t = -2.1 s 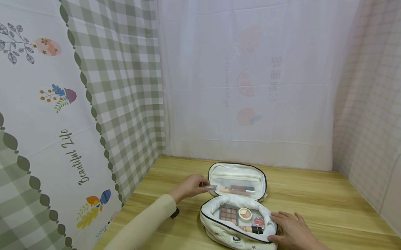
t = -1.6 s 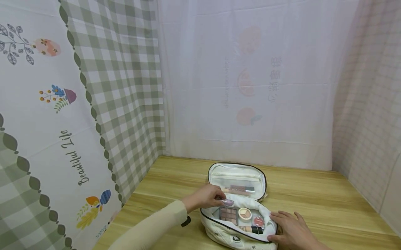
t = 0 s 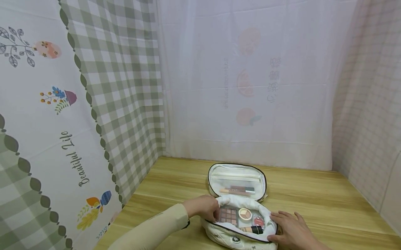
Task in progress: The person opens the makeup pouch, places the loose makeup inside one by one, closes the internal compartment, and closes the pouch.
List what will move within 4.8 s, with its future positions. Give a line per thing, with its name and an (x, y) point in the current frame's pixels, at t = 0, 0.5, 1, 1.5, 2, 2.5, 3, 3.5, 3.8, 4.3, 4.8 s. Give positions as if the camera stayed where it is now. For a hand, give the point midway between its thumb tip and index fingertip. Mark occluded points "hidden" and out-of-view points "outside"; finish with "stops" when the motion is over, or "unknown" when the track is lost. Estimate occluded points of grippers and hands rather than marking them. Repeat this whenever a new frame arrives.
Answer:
left hand: (219, 224) (221, 226) (222, 224) (219, 212) (215, 196) (212, 183) (213, 176) (214, 175) (215, 178) (214, 174) (217, 172)

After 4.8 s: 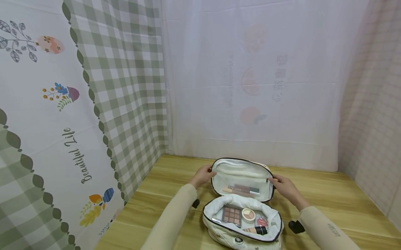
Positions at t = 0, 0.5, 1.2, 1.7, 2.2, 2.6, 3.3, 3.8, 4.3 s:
left hand: (220, 171) (220, 172) (218, 174) (218, 175) (216, 167) (231, 171) (266, 189) (274, 195) (272, 193)

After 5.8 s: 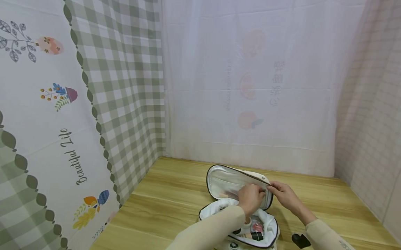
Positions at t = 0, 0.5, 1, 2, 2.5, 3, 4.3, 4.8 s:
left hand: (270, 195) (268, 196) (268, 196) (269, 197) (266, 196) (264, 193) (241, 186) (234, 184)

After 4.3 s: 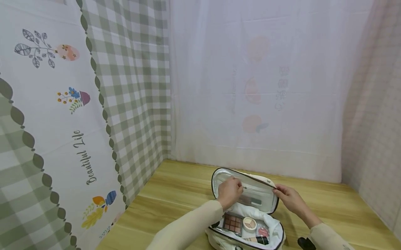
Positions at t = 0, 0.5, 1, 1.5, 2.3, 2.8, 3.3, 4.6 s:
white makeup pouch with brown handle: (245, 213) (245, 213) (245, 212) (244, 213) (245, 214) (244, 214) (244, 214) (243, 221)
left hand: (246, 190) (239, 187) (230, 186) (223, 183) (216, 183) (215, 178) (220, 176) (214, 199)
right hand: (276, 191) (277, 191) (277, 191) (277, 191) (278, 190) (278, 190) (277, 191) (279, 212)

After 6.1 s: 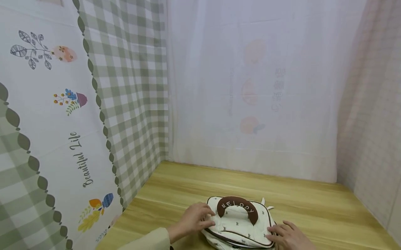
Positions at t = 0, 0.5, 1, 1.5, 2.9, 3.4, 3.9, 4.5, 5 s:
left hand: (220, 223) (224, 208) (225, 216) stops
right hand: (274, 249) (274, 222) (276, 204) (268, 207) (265, 207) (265, 209) (264, 207) (270, 204) (276, 209)

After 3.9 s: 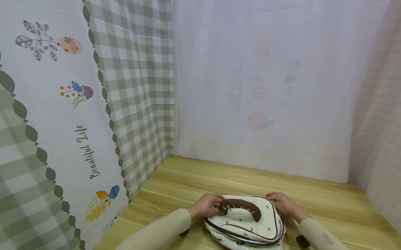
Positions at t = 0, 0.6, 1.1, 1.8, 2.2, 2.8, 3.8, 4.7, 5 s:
left hand: (229, 213) (229, 213) (229, 212) (229, 213) (229, 213) (230, 213) (227, 210) (233, 227) (234, 216)
right hand: (270, 205) (277, 203) (283, 208) (290, 219) (291, 225) (292, 244) (284, 225) (270, 198) (271, 197)

